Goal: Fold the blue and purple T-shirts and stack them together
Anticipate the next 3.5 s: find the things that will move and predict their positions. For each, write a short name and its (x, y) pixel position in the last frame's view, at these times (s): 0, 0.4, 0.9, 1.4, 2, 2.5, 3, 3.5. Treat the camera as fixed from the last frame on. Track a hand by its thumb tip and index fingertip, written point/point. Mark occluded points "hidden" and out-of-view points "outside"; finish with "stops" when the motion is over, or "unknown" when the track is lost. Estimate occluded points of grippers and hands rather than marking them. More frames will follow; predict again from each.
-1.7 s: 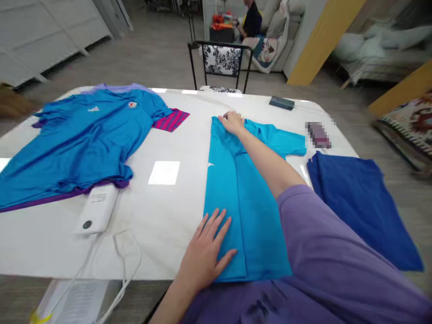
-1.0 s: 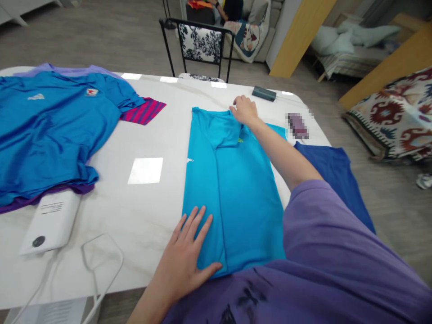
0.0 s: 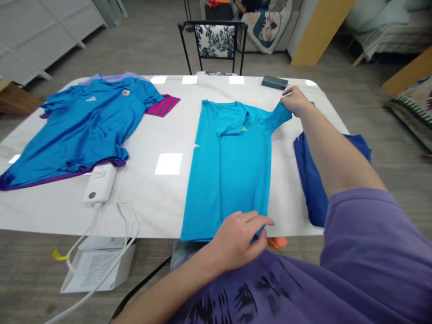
turquoise T-shirt with white print: (231, 167) (212, 168) (213, 165) (214, 171) (216, 167) (211, 175) (212, 225) (212, 167)
left hand: (264, 231)/(273, 225) (211, 233)/(221, 226) (211, 219)/(215, 198) (213, 231)/(213, 204) (214, 231)/(214, 202) (190, 246)/(198, 228) (178, 307)/(200, 303) (189, 135)/(186, 130)
right hand: (281, 96)/(283, 91) (214, 88)/(219, 80) (207, 118)/(211, 113) (207, 132)/(211, 120) (219, 112)/(225, 100) (233, 257)/(224, 232) (249, 316)/(235, 308) (221, 130)/(224, 121)

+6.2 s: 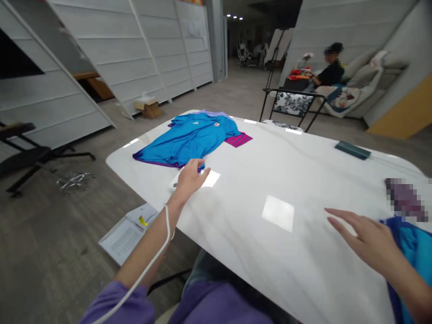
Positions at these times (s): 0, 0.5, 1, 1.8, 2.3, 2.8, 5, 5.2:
blue T-shirt with chest logos: (189, 140) (182, 139) (184, 140) (249, 179) (284, 199) (281, 209) (344, 99) (303, 187)
left hand: (209, 169)/(205, 163) (192, 157)/(192, 157) (181, 150)/(182, 149) (279, 237)/(285, 237) (230, 216)/(235, 204) (204, 229)/(206, 219) (220, 90)/(224, 76) unknown
right hand: (336, 227)/(329, 212) (230, 146)/(232, 146) (226, 131)/(226, 132) (323, 148)/(328, 142) (345, 280)/(341, 257) outside unknown

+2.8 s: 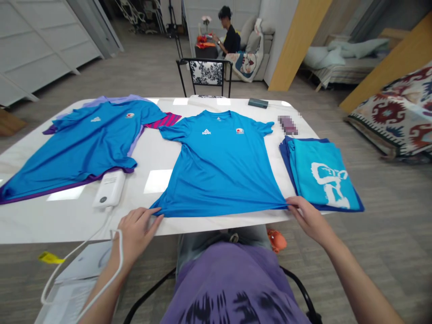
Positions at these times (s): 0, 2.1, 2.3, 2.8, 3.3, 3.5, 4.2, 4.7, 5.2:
blue T-shirt with chest logos: (221, 164) (216, 43) (226, 137) (229, 176) (230, 182) (226, 176) (224, 184) stops
left hand: (161, 218)/(161, 209) (50, 32)/(49, 10) unknown

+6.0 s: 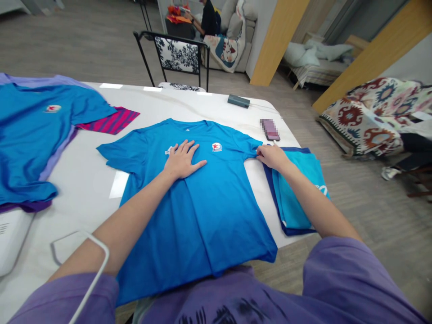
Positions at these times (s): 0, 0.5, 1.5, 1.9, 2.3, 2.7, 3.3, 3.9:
blue T-shirt with chest logos: (196, 205) (197, 201) (192, 204) (192, 204) (198, 201) (195, 184) (184, 186) (181, 189)
left hand: (205, 161)/(199, 145) (140, 137)/(135, 132) (136, 150)/(138, 142) (134, 149)/(123, 137) (171, 135)/(165, 123) (158, 107)/(159, 107) (142, 220)/(137, 194) (103, 277)/(105, 268)
right hand: (258, 157)/(257, 156) (224, 159)/(230, 143) (190, 159)/(194, 142) (193, 153)/(197, 140) (212, 132)/(216, 124) (221, 107)/(221, 105) (234, 228)/(237, 201) (267, 232)/(264, 227)

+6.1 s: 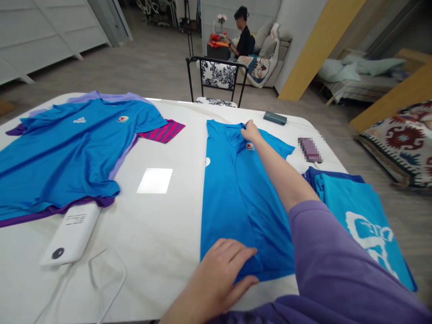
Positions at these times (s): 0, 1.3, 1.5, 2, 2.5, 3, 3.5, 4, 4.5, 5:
blue T-shirt with chest logos: (244, 198) (233, 198) (236, 202) (238, 205) (216, 207) (214, 202) (217, 216) (223, 236) (232, 302) (229, 205)
left hand: (252, 273)/(257, 248) (258, 274)/(256, 249) (316, 313)/(310, 283) (301, 290)/(306, 283) (237, 301)/(245, 297) (233, 287)/(238, 261) (232, 318)/(234, 275) outside/(204, 318) outside (209, 159)/(209, 157)
right hand: (241, 126)/(243, 124) (275, 144)/(283, 143) (283, 149)/(285, 151) (282, 145)/(284, 137) (216, 123)/(217, 116) (216, 157)/(223, 152) (224, 202)/(222, 182) outside/(242, 312) outside (251, 163)/(250, 160)

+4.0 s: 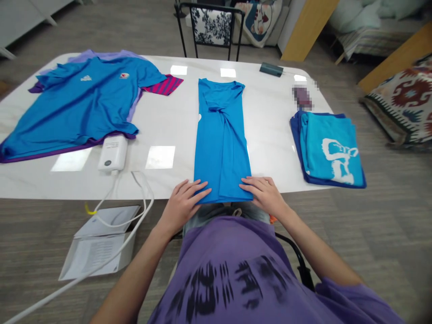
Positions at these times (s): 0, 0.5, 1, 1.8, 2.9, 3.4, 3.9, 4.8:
blue T-shirt with chest logos: (221, 142) (228, 173) (224, 117) (223, 133) (367, 163) (331, 146) (296, 128) (296, 128)
left hand: (201, 202)/(211, 191) (209, 234)/(223, 233) (207, 84)/(207, 87) (207, 109)/(198, 108) (358, 93)/(357, 82) (279, 117)/(271, 99) (143, 115)/(133, 109) (102, 113)/(104, 113)
right hand: (249, 197)/(236, 187) (274, 232)/(264, 235) (241, 88)/(241, 92) (240, 110)/(248, 110) outside unknown

